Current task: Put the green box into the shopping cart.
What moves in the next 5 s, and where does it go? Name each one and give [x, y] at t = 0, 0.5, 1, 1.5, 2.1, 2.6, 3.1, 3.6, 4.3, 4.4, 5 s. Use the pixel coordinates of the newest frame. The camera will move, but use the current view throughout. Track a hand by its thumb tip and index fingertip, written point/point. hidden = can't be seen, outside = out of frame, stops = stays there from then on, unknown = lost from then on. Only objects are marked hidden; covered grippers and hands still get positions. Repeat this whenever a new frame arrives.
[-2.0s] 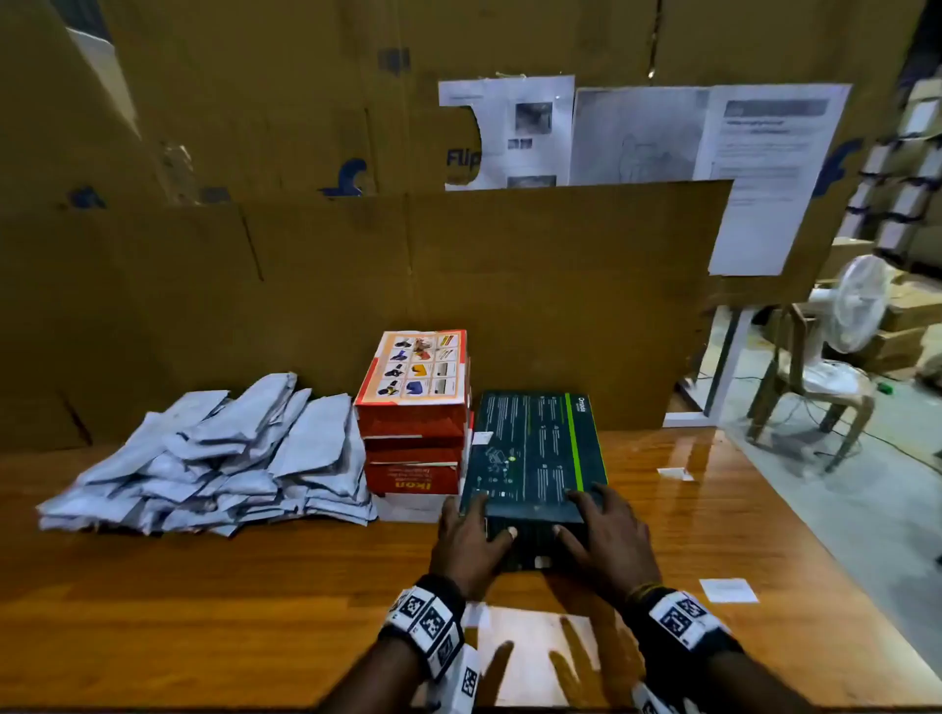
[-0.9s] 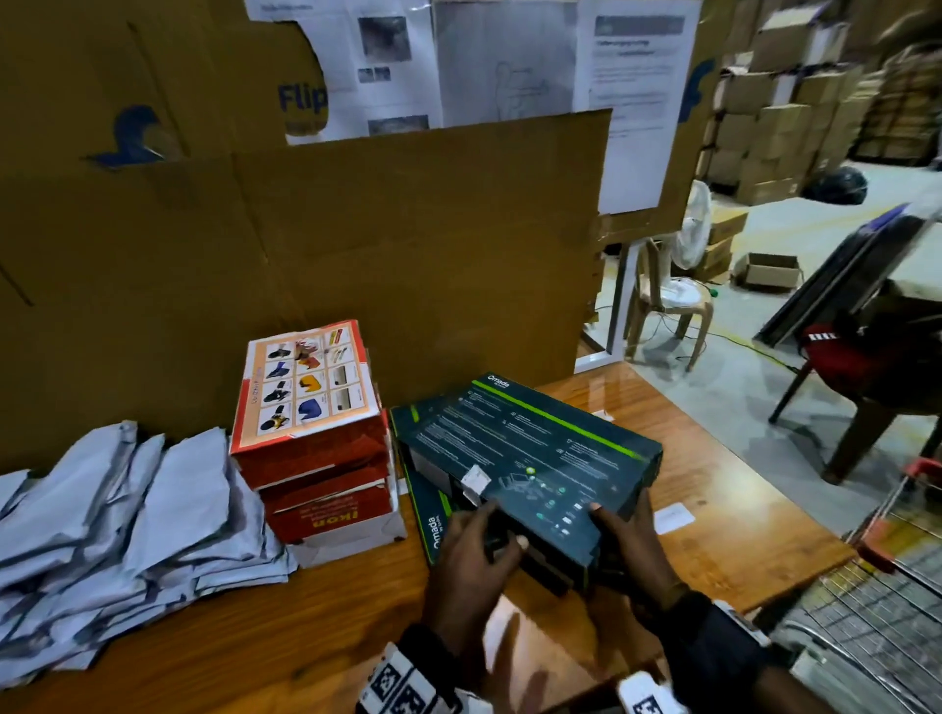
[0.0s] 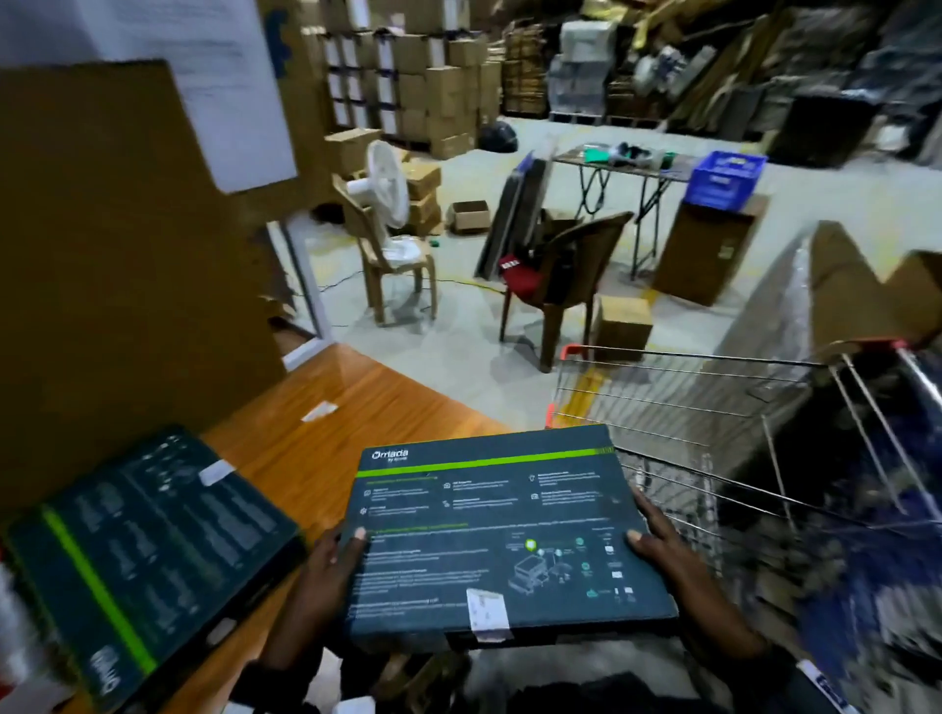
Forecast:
green Omada box: [500, 536] [692, 488] [731, 444] [697, 423] [661, 461] [648, 475] [653, 467] stops
green Omada box: [147, 556] [147, 556] [147, 556] [147, 556] [147, 556] [147, 556] [147, 556] [147, 556] [147, 556] [147, 556] [183, 529]
left hand: [366, 532]/[371, 527] [589, 465]/[569, 445] [677, 416]/[636, 397] [656, 398]/[632, 391] [633, 450]/[604, 436] [611, 464]/[589, 454] [619, 443]/[599, 438] [680, 393]/[664, 384] [545, 486]/[539, 478] [508, 505]/[500, 495] [216, 599]/[172, 587]
right hand: [625, 537]/[623, 490] [794, 499]/[807, 455] [822, 459]/[824, 435] [749, 427]/[751, 425] [708, 475]/[712, 457] [696, 489]/[701, 459] [697, 464]/[698, 453] [705, 410]/[703, 395] [572, 469]/[562, 449] [534, 485]/[523, 464] [281, 566]/[286, 520]

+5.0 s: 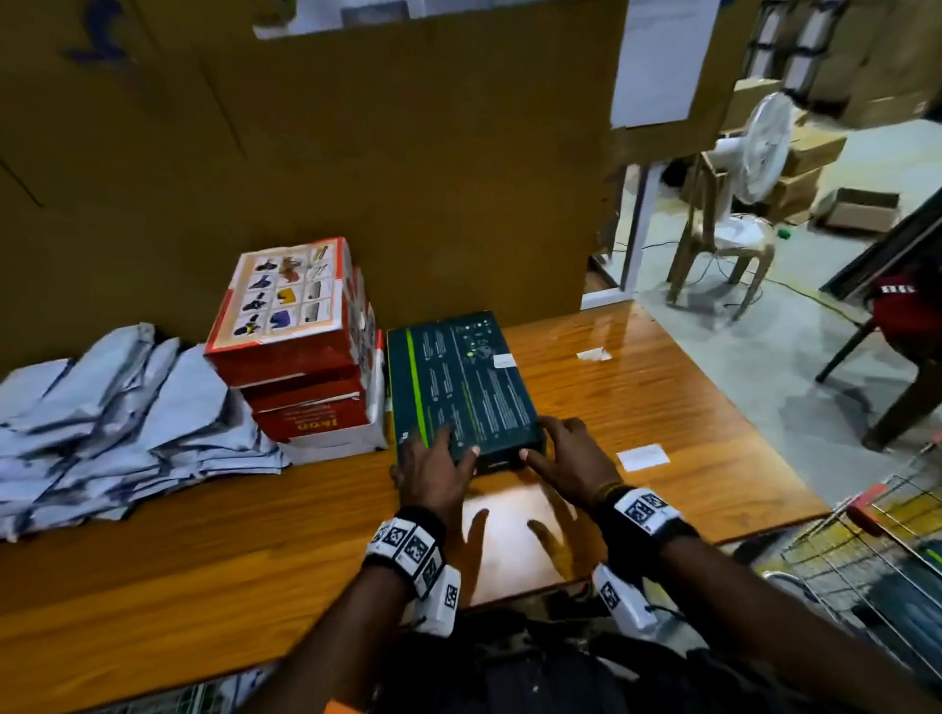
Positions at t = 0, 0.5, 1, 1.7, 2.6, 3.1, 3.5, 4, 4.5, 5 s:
green Omada box: [459, 390] [468, 394] [531, 450] [571, 475] [828, 596] outside outside outside outside outside
left hand: [473, 447]/[452, 421] [511, 488]/[496, 457] [517, 441]/[504, 400] [528, 464]/[499, 423] [757, 574]/[711, 504] outside outside outside outside outside
right hand: [522, 454]/[537, 423] [493, 440]/[537, 395] [590, 487]/[602, 418] [661, 497]/[684, 470] outside outside outside outside outside outside

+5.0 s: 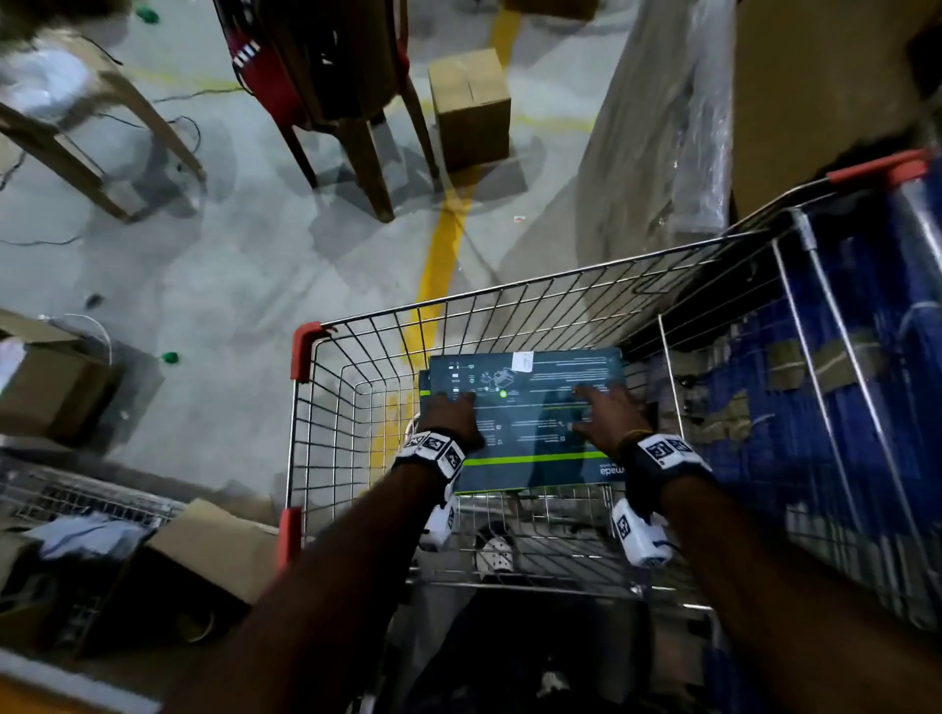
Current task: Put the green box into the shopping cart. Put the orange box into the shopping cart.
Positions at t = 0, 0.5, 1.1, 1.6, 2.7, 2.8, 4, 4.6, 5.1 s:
green Omada box: [527, 418] [539, 453] stops
orange Ikon box: hidden hidden hidden hidden hidden hidden outside outside [590, 673]
left hand: [485, 440]/[469, 392] [514, 509]/[491, 447] outside outside unknown
right hand: [570, 427]/[574, 389] [555, 501]/[562, 432] outside outside unknown

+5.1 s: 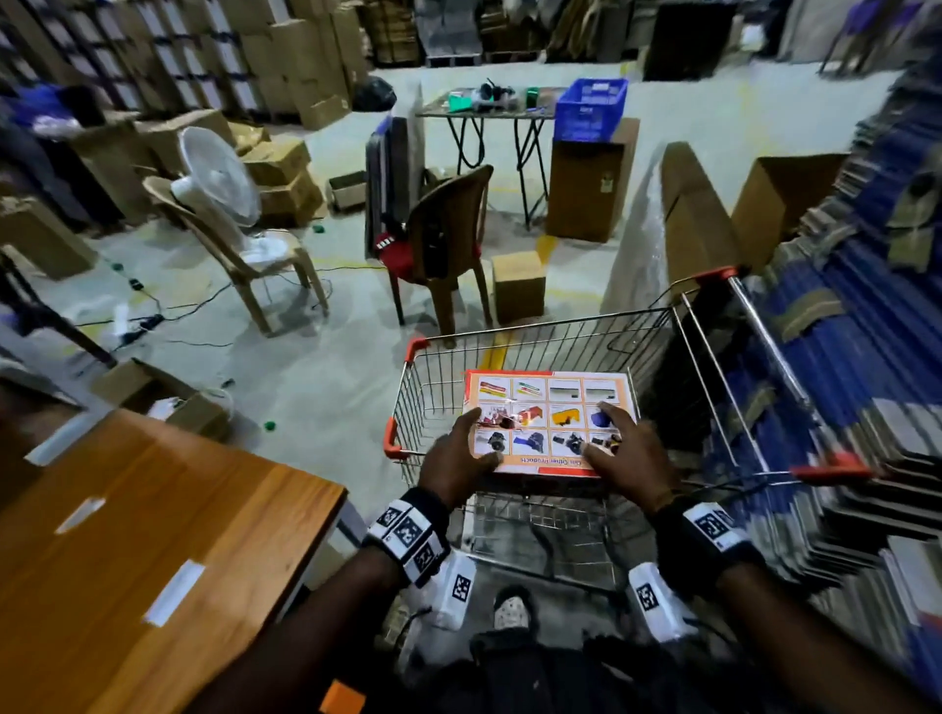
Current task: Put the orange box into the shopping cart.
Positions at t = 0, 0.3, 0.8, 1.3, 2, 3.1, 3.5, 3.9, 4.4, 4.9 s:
orange Ikon box: [549, 423] [565, 397] [567, 386] [570, 398] stops
left hand: [500, 456]/[478, 408] [533, 425]/[524, 385] [542, 408]/[540, 379] [538, 408]/[544, 387] [551, 396]/[543, 374] [282, 545]/[277, 515] outside outside outside outside
right hand: [585, 451]/[599, 410] [591, 417]/[604, 383] [595, 411]/[598, 381] [596, 427]/[598, 390] [570, 394]/[571, 373] [303, 525]/[301, 491] outside outside outside outside

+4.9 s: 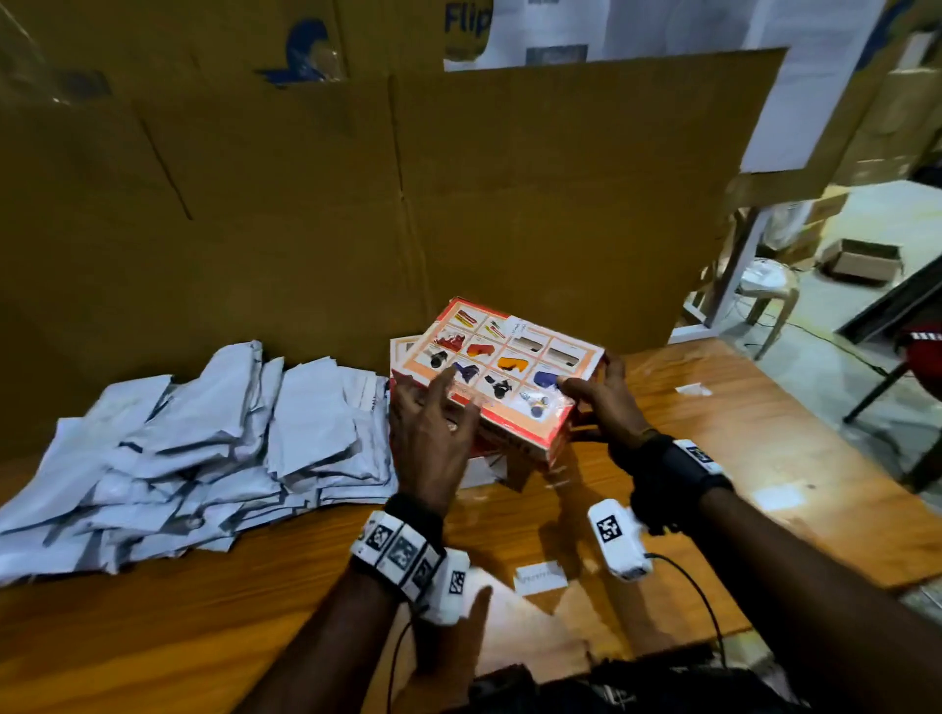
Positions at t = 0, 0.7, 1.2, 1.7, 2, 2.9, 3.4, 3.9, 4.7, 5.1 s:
orange Ikon box: [500, 374] [711, 452] outside outside outside outside outside outside stops
left hand: [477, 399]/[456, 370] [676, 438]/[673, 410] outside outside outside outside outside outside outside outside
right hand: [561, 384]/[589, 356] [800, 446]/[827, 431] outside outside outside outside outside outside outside outside

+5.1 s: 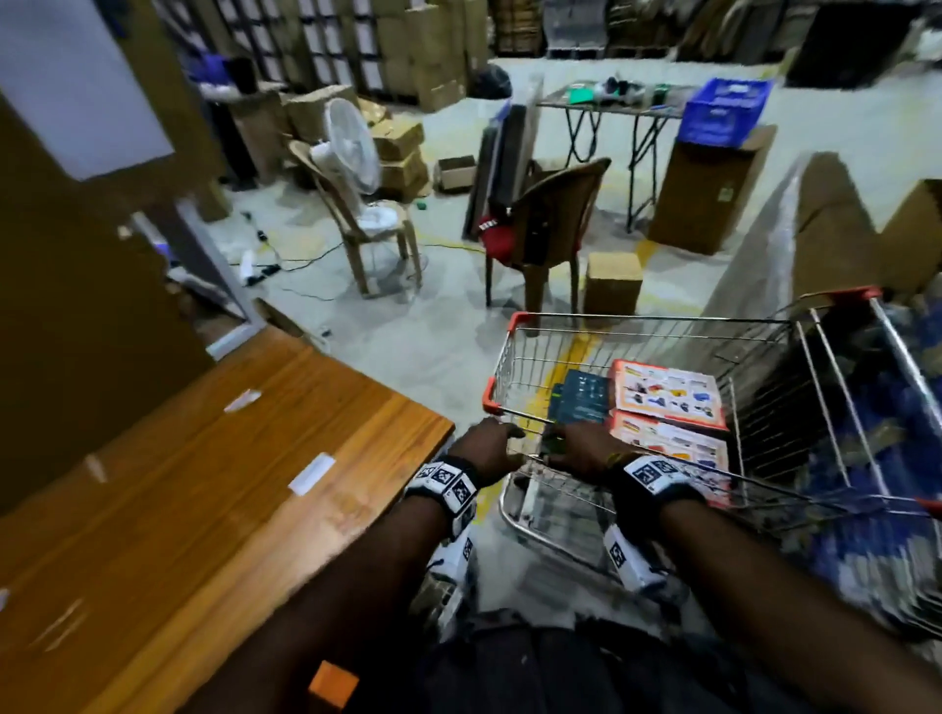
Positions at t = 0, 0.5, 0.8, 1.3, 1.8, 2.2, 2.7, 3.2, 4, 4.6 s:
orange Ikon box: hidden outside outside outside outside outside [367, 398] [536, 368] [548, 338] [528, 365]
left hand: [524, 458]/[520, 431] [318, 471]/[318, 448] [103, 535]/[108, 510] outside outside outside [344, 442]/[336, 415] [519, 403]/[513, 392] [544, 323]/[547, 336] [541, 367]/[538, 381]
right hand: [542, 458]/[545, 437] [351, 465]/[353, 441] [152, 530]/[159, 502] outside outside outside/[79, 490] [392, 402]/[416, 390] [536, 389]/[567, 356] [556, 328]/[574, 322] [513, 390]/[528, 384]

